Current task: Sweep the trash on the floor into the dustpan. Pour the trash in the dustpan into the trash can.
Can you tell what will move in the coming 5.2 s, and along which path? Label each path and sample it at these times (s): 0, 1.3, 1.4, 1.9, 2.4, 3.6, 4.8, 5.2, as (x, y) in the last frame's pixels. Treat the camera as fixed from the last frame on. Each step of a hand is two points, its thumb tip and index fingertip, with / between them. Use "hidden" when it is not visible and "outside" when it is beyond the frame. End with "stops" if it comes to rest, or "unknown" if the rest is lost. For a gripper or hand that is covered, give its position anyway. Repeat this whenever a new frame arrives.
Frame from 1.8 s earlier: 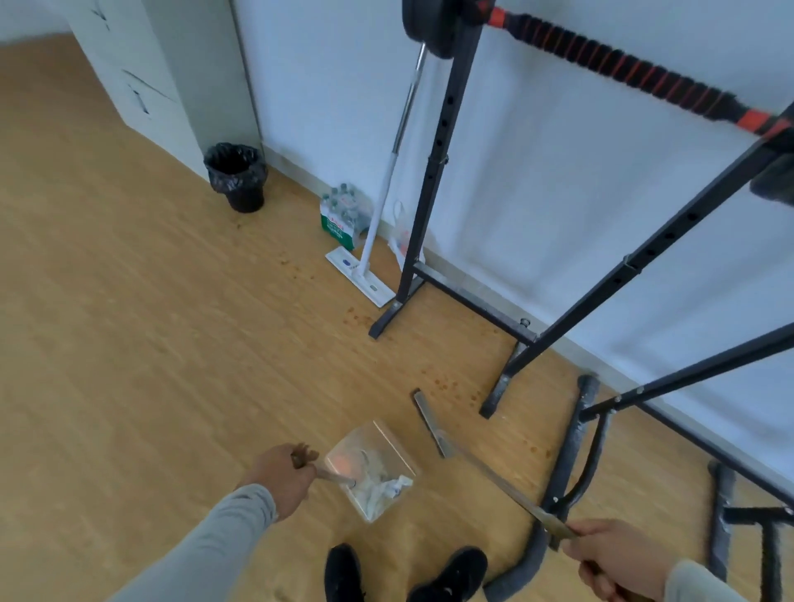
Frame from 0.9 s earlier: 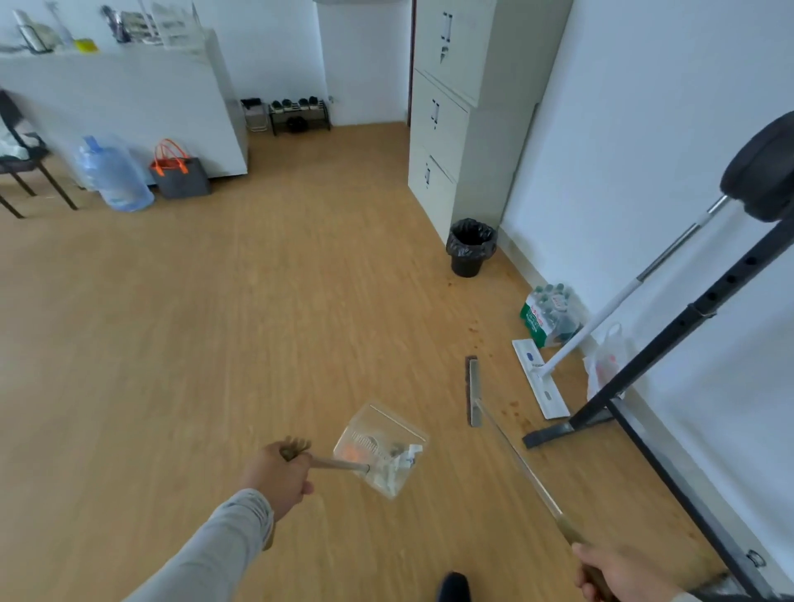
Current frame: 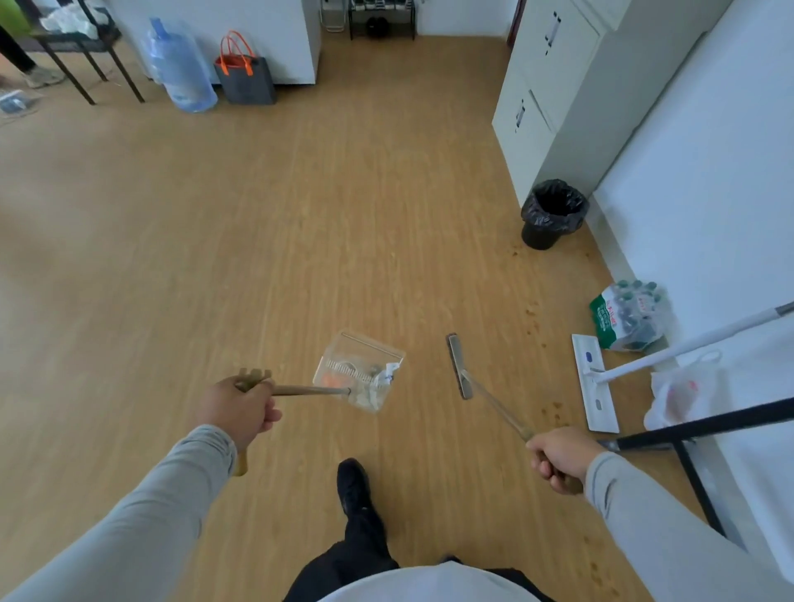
clear long-handled dustpan: (356, 374) (383, 157) (386, 148) (379, 113) (358, 68) (522, 37) (563, 17) (579, 19)
broom with metal shaft and wooden grip: (494, 405) (459, 199) (461, 189) (454, 162) (430, 114) (557, 108) (570, 57) (575, 62)
crumpled white paper and orange trash: (368, 385) (397, 163) (400, 154) (390, 120) (367, 73) (518, 46) (554, 23) (570, 22)
left hand: (266, 382)/(270, 391) (301, 123)/(316, 161) (309, 118)/(321, 152) (320, 86)/(326, 114) (318, 41)/(324, 65) outside/(487, 16) (554, 2)/(554, 7) (561, 11)/(564, 18)
right hand: (535, 452)/(540, 462) (486, 226)/(491, 228) (488, 218)/(492, 218) (478, 188)/(479, 185) (450, 139)/(446, 139) (537, 139)/(531, 144) (549, 75)/(546, 78) (551, 79)/(548, 80)

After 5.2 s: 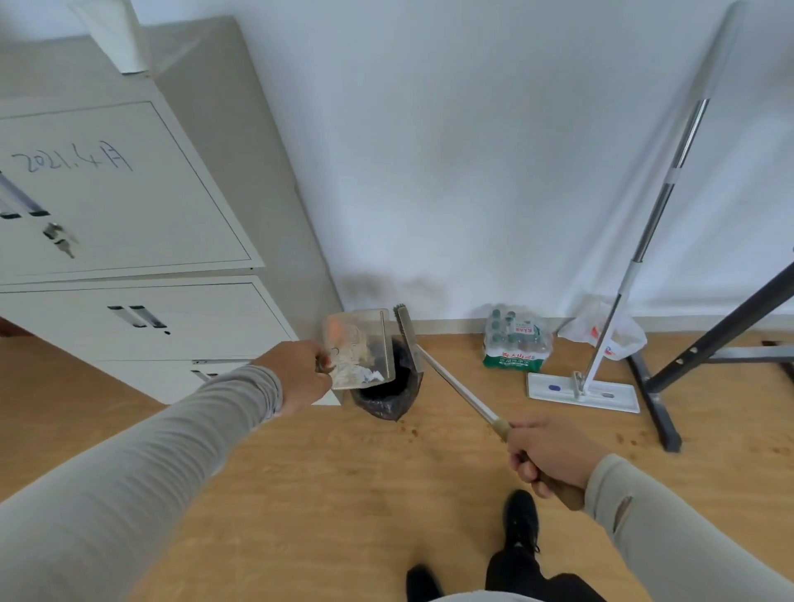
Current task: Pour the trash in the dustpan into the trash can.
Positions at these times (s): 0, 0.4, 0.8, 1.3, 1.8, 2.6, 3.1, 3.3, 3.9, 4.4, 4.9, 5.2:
clear long-handled dustpan: (356, 350) (355, 353) (349, 354) (352, 346) (351, 350) (355, 353) (360, 353) (360, 352) (364, 354) (402, 340) (413, 341) (407, 346)
broom with metal shaft and wooden grip: (459, 387) (456, 394) (444, 393) (445, 395) (443, 398) (447, 405) (452, 405) (453, 407) (458, 414) (493, 401) (501, 400) (497, 407)
crumpled white paper and orange trash: (352, 365) (361, 363) (361, 376) (366, 376) hidden hidden hidden hidden hidden hidden hidden hidden
left hand: (321, 374)/(330, 370) (336, 404)/(337, 407) (335, 403)/(336, 407) (333, 411)/(338, 412) (331, 415)/(338, 413) (332, 434)/(336, 428) (335, 434)/(341, 421) (334, 434)/(341, 419) (341, 453)/(347, 434) (380, 466)/(388, 446) (395, 479)/(400, 458) (393, 480)/(395, 455)
right hand: (510, 449)/(497, 451) (500, 462)/(496, 464) (491, 465)/(480, 468) (489, 461)/(483, 461) (485, 463)/(480, 462) (485, 466)/(472, 464) (489, 466)/(473, 460) (490, 467)/(475, 465) (494, 475)/(485, 470) (523, 461)/(513, 461) (529, 463)/(516, 463) (524, 465)/(508, 464)

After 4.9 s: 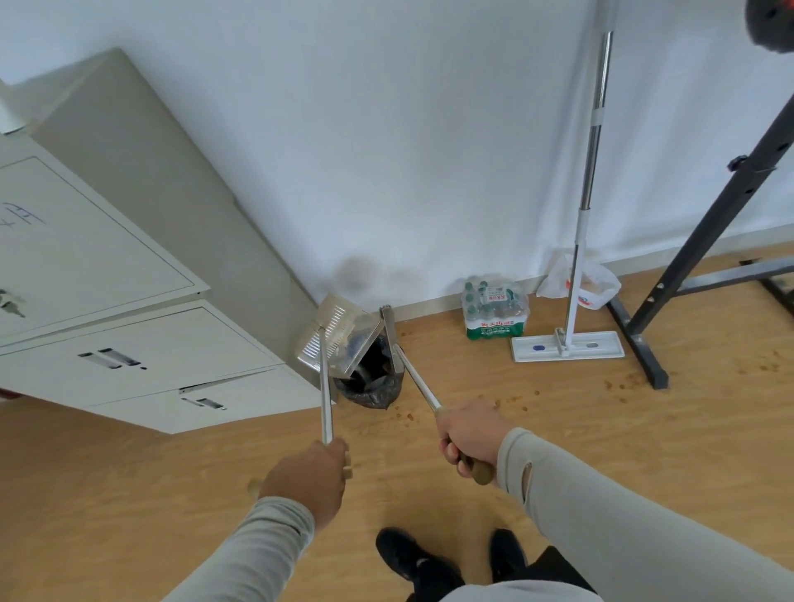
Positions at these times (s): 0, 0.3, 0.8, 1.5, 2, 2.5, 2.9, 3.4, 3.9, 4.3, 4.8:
clear long-handled dustpan: (337, 338) (333, 344) (335, 349) (337, 341) (335, 350) (329, 343) (327, 349) (328, 347) (327, 357) stops
left hand: (334, 472)/(340, 451) (333, 473)/(336, 449) (333, 465)/(336, 440) (332, 467)/(333, 439) (326, 469)/(326, 441) (316, 474)/(315, 442) (314, 478)/(314, 445) (311, 477)/(312, 443) (318, 478)/(317, 449) (309, 487)/(309, 454) (311, 478)/(311, 447)
right hand: (450, 435)/(437, 437) (445, 437)/(432, 439) (446, 435)/(435, 440) (457, 435)/(448, 437) (455, 438)/(445, 439) (448, 438)/(439, 438) (450, 440)/(443, 437) (456, 437)/(448, 434) (449, 443)/(443, 446) (461, 445)/(453, 443) (463, 439)/(454, 437)

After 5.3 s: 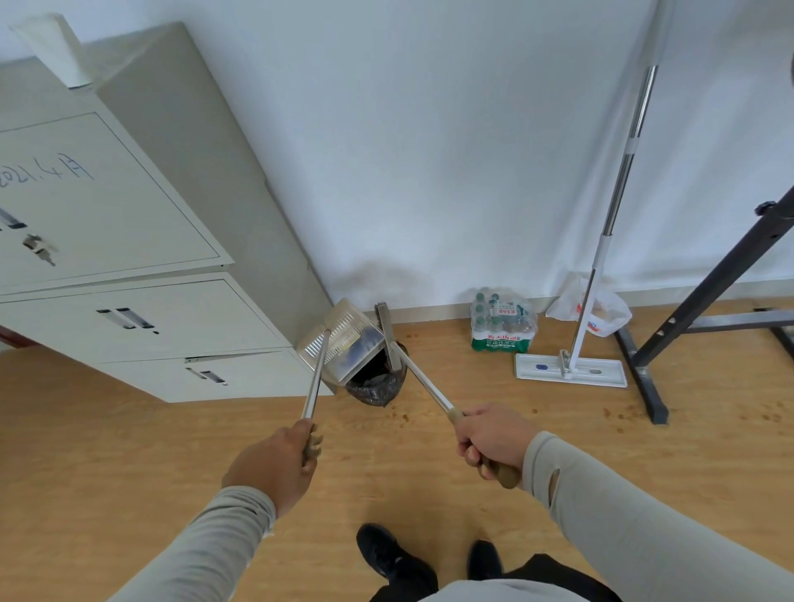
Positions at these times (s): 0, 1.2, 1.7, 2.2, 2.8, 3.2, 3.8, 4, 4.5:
clear long-handled dustpan: (339, 343) (392, 371) (443, 387) (404, 328) (423, 318) (428, 306) stops
broom with metal shaft and wooden grip: (424, 380) (484, 332) (489, 307) (439, 259) (440, 252) (443, 245) stops
left hand: (313, 448)/(316, 420) (255, 330)/(258, 341) (370, 327)/(371, 344) (430, 317)/(418, 331) (447, 321)/(439, 329) (459, 302)/(456, 307) (458, 297)/(445, 300) (460, 300)/(445, 291) (456, 310)/(459, 310)
right hand: (463, 438)/(449, 434) (549, 369)/(524, 353) (515, 302)/(514, 313) (468, 226)/(458, 226) (450, 238)/(453, 239) (449, 233)/(460, 242) (441, 233)/(453, 243) (442, 237)/(453, 245) (438, 244)/(449, 253)

